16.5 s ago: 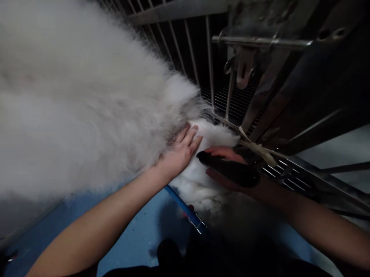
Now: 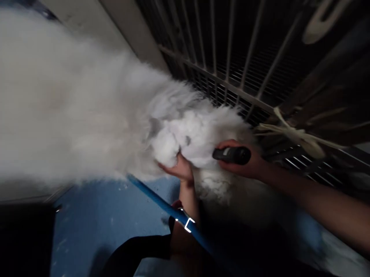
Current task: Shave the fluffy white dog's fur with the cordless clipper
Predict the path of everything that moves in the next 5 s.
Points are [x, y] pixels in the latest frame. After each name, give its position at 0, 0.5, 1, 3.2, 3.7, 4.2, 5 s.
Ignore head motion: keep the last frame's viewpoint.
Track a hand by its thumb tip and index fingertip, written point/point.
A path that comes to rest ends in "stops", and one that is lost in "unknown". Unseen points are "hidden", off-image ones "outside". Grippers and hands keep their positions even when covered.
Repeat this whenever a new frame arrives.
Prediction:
black cordless clipper: [232, 155] [240, 157] [237, 154] [222, 175] [237, 174] [228, 167] [240, 165]
right hand: [221, 161]/[218, 151] [222, 161]/[222, 149] [220, 163]/[220, 147] [216, 171]/[209, 163] [222, 170]/[214, 161] [222, 167]/[215, 161] [225, 165]/[227, 154]

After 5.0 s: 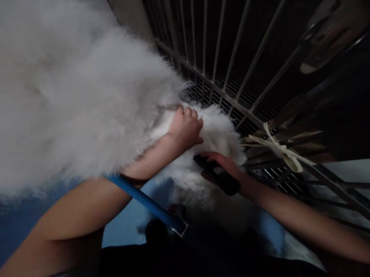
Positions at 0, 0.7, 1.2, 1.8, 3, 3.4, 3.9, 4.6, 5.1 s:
black cordless clipper: [218, 175] [211, 176] [218, 181] [204, 185] [223, 178] [230, 174] [219, 176] [212, 187] [205, 185]
left hand: [203, 138]/[198, 122] [204, 139]/[198, 121] [206, 140]/[199, 119] [205, 143]/[198, 119] [206, 143]/[199, 121] [207, 144]/[204, 122] [190, 163]/[202, 152] [190, 157]/[200, 142] [188, 154]/[198, 138]
right hand: [202, 173]/[205, 162] [197, 175]/[200, 161] [200, 179]/[205, 167] [196, 181]/[197, 172] [213, 177]/[209, 164] [217, 176]/[216, 163] [209, 180]/[209, 169] [201, 180]/[201, 173] [196, 182]/[196, 175]

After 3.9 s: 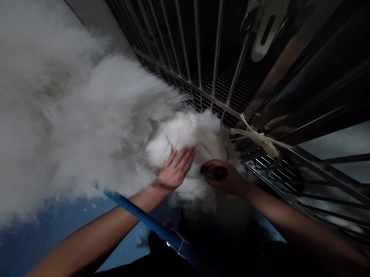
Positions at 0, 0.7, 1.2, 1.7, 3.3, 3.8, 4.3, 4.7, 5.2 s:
black cordless clipper: [214, 172] [210, 185] [204, 184] [201, 190] [220, 168] [215, 170] [214, 180] [218, 165] [210, 174]
left hand: [186, 165]/[195, 153] [185, 160]/[192, 144] [183, 157]/[188, 140] [182, 157]/[185, 140] [176, 151]/[180, 133] [177, 147]/[181, 130] [173, 145]/[182, 131] [174, 146]/[183, 133] [176, 151]/[187, 135]
right hand: [206, 178]/[205, 168] [199, 180]/[197, 173] [195, 183]/[193, 175] [194, 185]/[189, 177] [201, 171]/[203, 161] [201, 177]/[202, 165] [200, 178]/[202, 166] [200, 174]/[203, 161] [201, 181]/[199, 168]

